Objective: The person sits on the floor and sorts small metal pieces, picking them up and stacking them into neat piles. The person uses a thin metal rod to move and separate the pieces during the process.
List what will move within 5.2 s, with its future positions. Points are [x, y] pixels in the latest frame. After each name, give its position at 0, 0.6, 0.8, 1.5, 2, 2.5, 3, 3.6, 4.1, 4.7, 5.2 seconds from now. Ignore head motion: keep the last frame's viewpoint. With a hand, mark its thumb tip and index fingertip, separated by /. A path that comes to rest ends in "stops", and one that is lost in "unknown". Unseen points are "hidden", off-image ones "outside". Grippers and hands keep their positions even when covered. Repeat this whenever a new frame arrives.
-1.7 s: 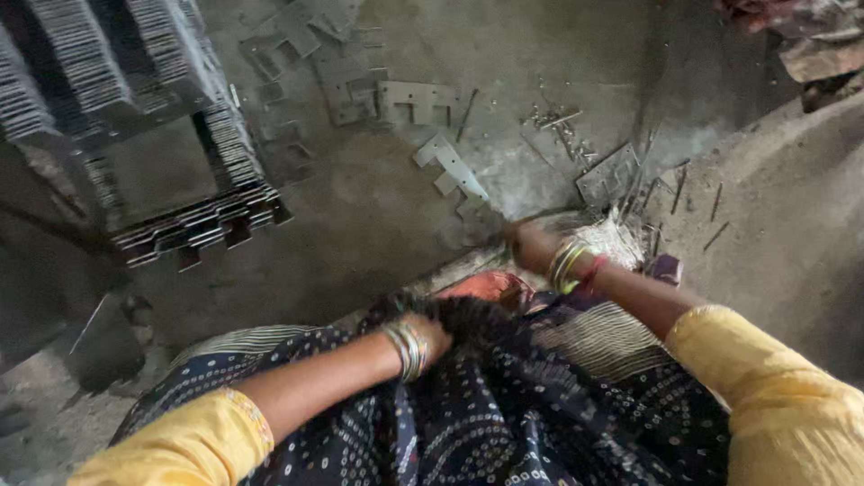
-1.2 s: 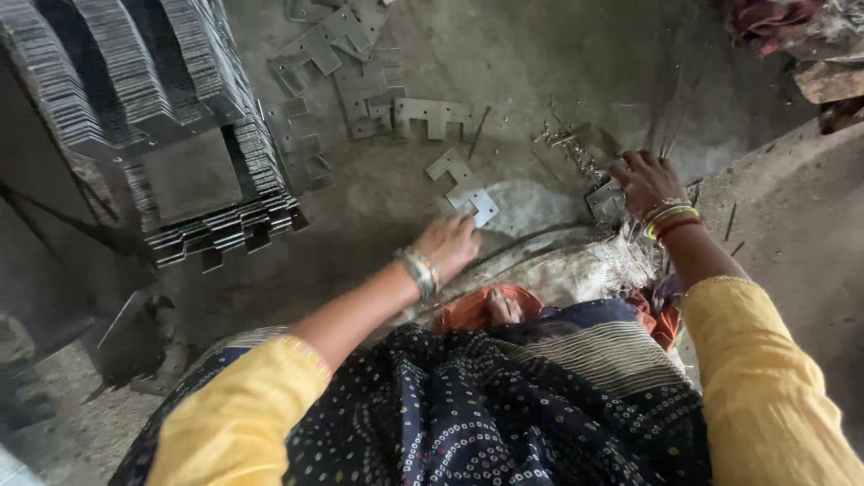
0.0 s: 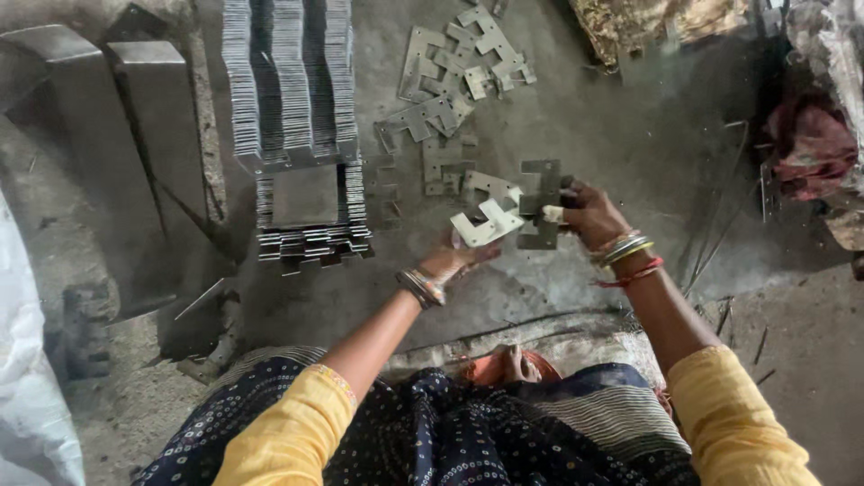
bunch of E-shaped metal plates: [486, 224] [467, 237] [432, 238] [430, 236] [428, 234] [426, 240] [446, 250] [458, 275] [422, 249] [407, 233] [430, 232]
dark E-shaped metal plate: [540, 204] [472, 235] hidden hidden hidden hidden hidden hidden hidden hidden hidden
left hand: [490, 248]/[491, 232] [434, 202]/[454, 201] [426, 210]/[425, 200] [422, 210]/[430, 208] [412, 204]/[431, 203] [430, 221]/[432, 214] [450, 230]/[449, 215] [462, 261]/[456, 247] [421, 231]/[420, 225] [398, 209]/[394, 205] [396, 190]/[435, 199]
right hand: [544, 212]/[539, 186] [512, 216]/[503, 192] [472, 215]/[479, 187] [508, 196]/[504, 161] [458, 192]/[455, 148] [397, 21]/outside [406, 90]/[412, 31] [402, 198]/[373, 165] [451, 172]/[468, 141] [437, 186]/[445, 174] [482, 150]/[501, 118]

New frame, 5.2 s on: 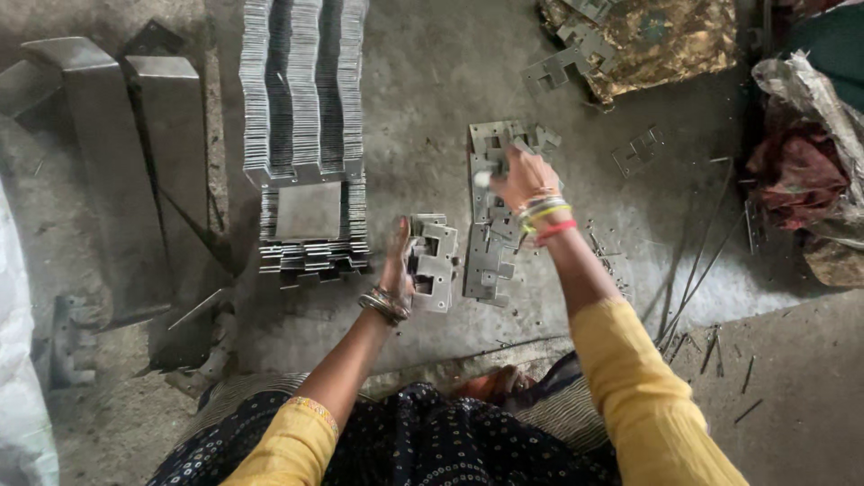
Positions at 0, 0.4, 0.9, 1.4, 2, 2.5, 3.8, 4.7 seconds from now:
bunch of E-shaped metal plates: [431, 262] [437, 249] [434, 242] [441, 247] [437, 241] [443, 244] [428, 252] [434, 261]
left hand: [401, 224]/[437, 231] [411, 208]/[448, 222] [411, 205]/[443, 214] [417, 207]/[440, 211] [399, 201]/[440, 207] [402, 204]/[424, 206] [386, 204]/[431, 209] [412, 213]/[448, 227]
right hand: [483, 186]/[503, 157] [500, 194]/[502, 164] [530, 184]/[544, 157] [519, 163]/[519, 130] [531, 184]/[537, 165] [537, 184]/[548, 181] [478, 201]/[488, 185] [528, 246]/[514, 240]

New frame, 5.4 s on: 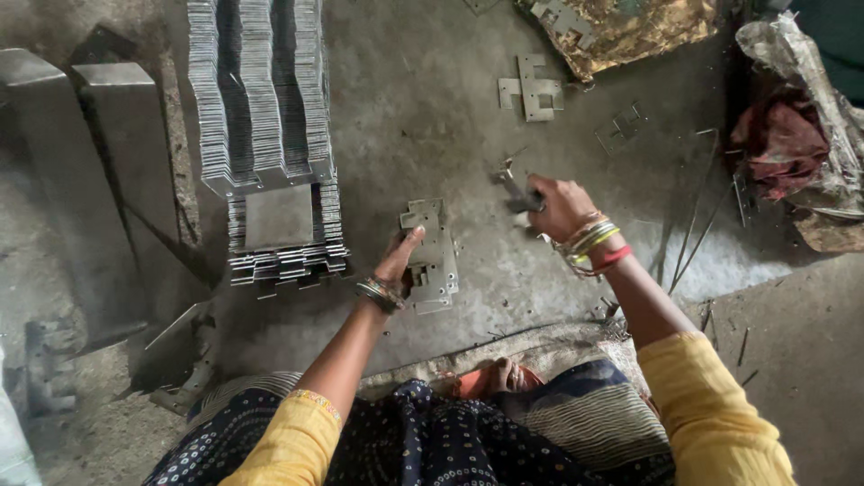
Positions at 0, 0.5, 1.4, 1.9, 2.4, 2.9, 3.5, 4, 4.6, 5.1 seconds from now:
bunch of E-shaped metal plates: [431, 255] [418, 252] [450, 245] [433, 249] [443, 242] [425, 250] [432, 239] [454, 219] [450, 209] [329, 165]
dull E-shaped metal plate: [622, 128] [622, 128] [622, 128] [622, 128] [622, 128] [571, 116] [472, 196] hidden hidden hidden
grey E-shaped metal plate: [536, 88] [535, 82] [507, 213] [504, 223] [451, 233] hidden hidden hidden hidden hidden
left hand: [418, 228]/[425, 224] [392, 223]/[410, 230] [428, 232]/[440, 228] [419, 228]/[434, 227] [416, 228]/[419, 221] [388, 218]/[422, 222] [449, 235]/[444, 220] [465, 191]/[432, 189] [444, 143]/[425, 95] [104, 144]/[163, 119]
right hand: [531, 215]/[528, 192] [528, 108]/[549, 72] [518, 219]/[512, 193] [524, 228]/[513, 198] [524, 191]/[524, 170] [564, 133]/[576, 122] [466, 225]/[469, 174] [469, 240]/[480, 198] [461, 230]/[463, 195] [352, 204]/[364, 148]

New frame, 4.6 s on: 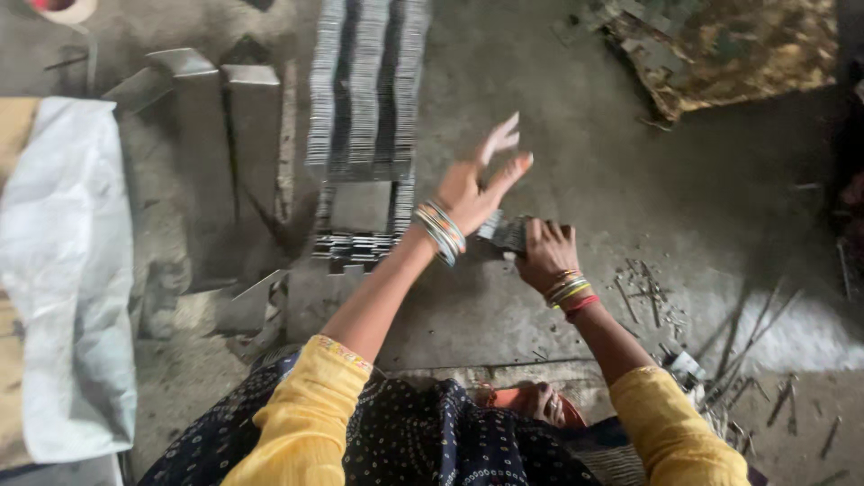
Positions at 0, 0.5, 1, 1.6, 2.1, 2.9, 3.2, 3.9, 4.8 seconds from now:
bunch of E-shaped metal plates: [510, 234] [411, 178] [356, 191] hidden hidden hidden hidden hidden hidden
pair of thin hooked metal rods: [756, 317] [756, 317] [756, 317] [756, 317] [756, 317] [783, 291] [770, 301] [834, 357] [723, 65]
shiny E-shaped metal plate: [684, 369] [684, 369] [684, 369] [684, 369] [675, 373] [565, 322] [550, 297] [476, 263] [479, 262]
left hand: [515, 171]/[505, 128] [245, 140]/[286, 125] [253, 159]/[300, 133] [347, 129]/[327, 118] [620, 349]/[624, 326] [588, 332]/[584, 320] [570, 295]/[576, 290] [482, 253]/[484, 247] [488, 253]/[483, 244]
right hand: [517, 255]/[525, 222] [424, 215]/[443, 167] [358, 213]/[410, 138] [619, 267]/[609, 229] [682, 374]/[696, 387] [730, 341]/[734, 348] [709, 338]/[733, 343] [776, 393]/[803, 391] [700, 124]/[719, 133]

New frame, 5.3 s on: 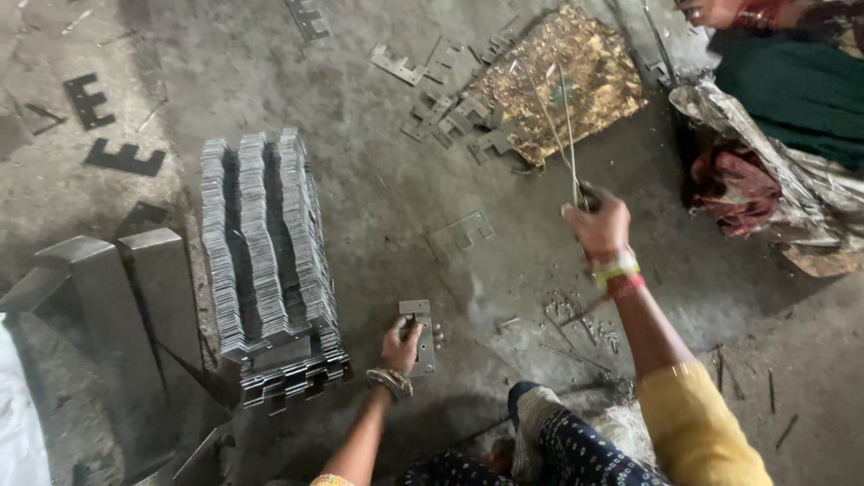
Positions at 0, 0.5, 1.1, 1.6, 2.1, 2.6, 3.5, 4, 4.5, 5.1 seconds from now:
pair of thin hooked metal rods: [562, 135] [502, 107] [506, 91] [421, 125] [346, 49] [496, 229] [583, 170] [570, 164] [560, 191] [580, 134]
shiny E-shaped metal plate: [417, 336] [418, 335] [419, 337] [419, 336] [417, 335] [416, 332] [400, 326] [414, 339] [409, 338] [402, 332]
light grey E-shaped metal plate: [397, 65] [397, 65] [397, 65] [397, 65] [397, 65] [403, 189] hidden hidden hidden hidden
left hand: [419, 323]/[416, 317] [422, 325]/[420, 321] [422, 324]/[419, 319] [426, 323]/[423, 319] [427, 326]/[424, 320] [423, 319]/[421, 315] [406, 318]/[393, 307] [415, 327]/[405, 316] [410, 330]/[399, 317] [413, 325]/[389, 317]
right hand: [567, 205]/[581, 187] [503, 170]/[510, 159] [504, 153]/[518, 142] [448, 190]/[464, 176] [362, 97]/[373, 86] [552, 300]/[548, 271] [593, 249]/[608, 224] [584, 237]/[604, 209] [616, 278]/[621, 246] [586, 180]/[601, 163]

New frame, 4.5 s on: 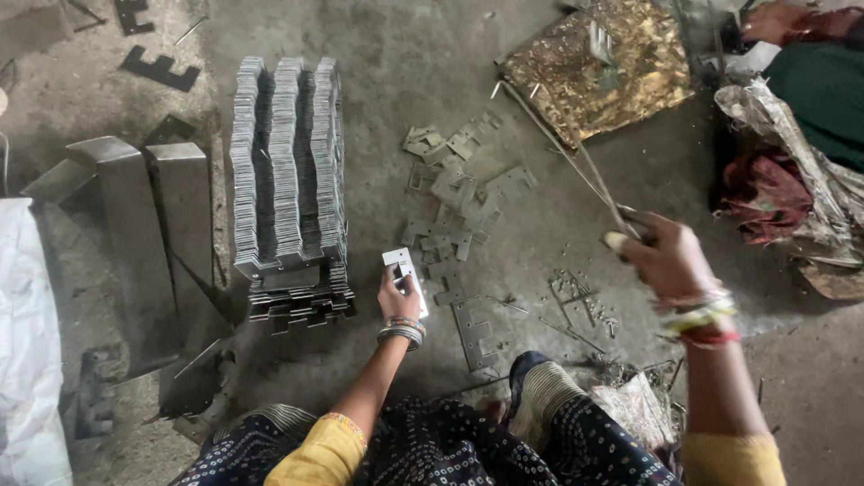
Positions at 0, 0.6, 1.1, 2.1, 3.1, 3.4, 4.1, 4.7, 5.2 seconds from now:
pair of thin hooked metal rods: [574, 159] [606, 106] [569, 17] [565, 199] [589, 214] [564, 175] [515, 28] [485, 166] [546, 246]
right hand: [612, 243]/[624, 215] [602, 152]/[620, 137] [594, 87]/[596, 77] [617, 280]/[621, 249] [610, 289]/[621, 256] [592, 254]/[607, 229] [529, 85]/[545, 74] [512, 208]/[521, 177] [609, 325]/[611, 289]

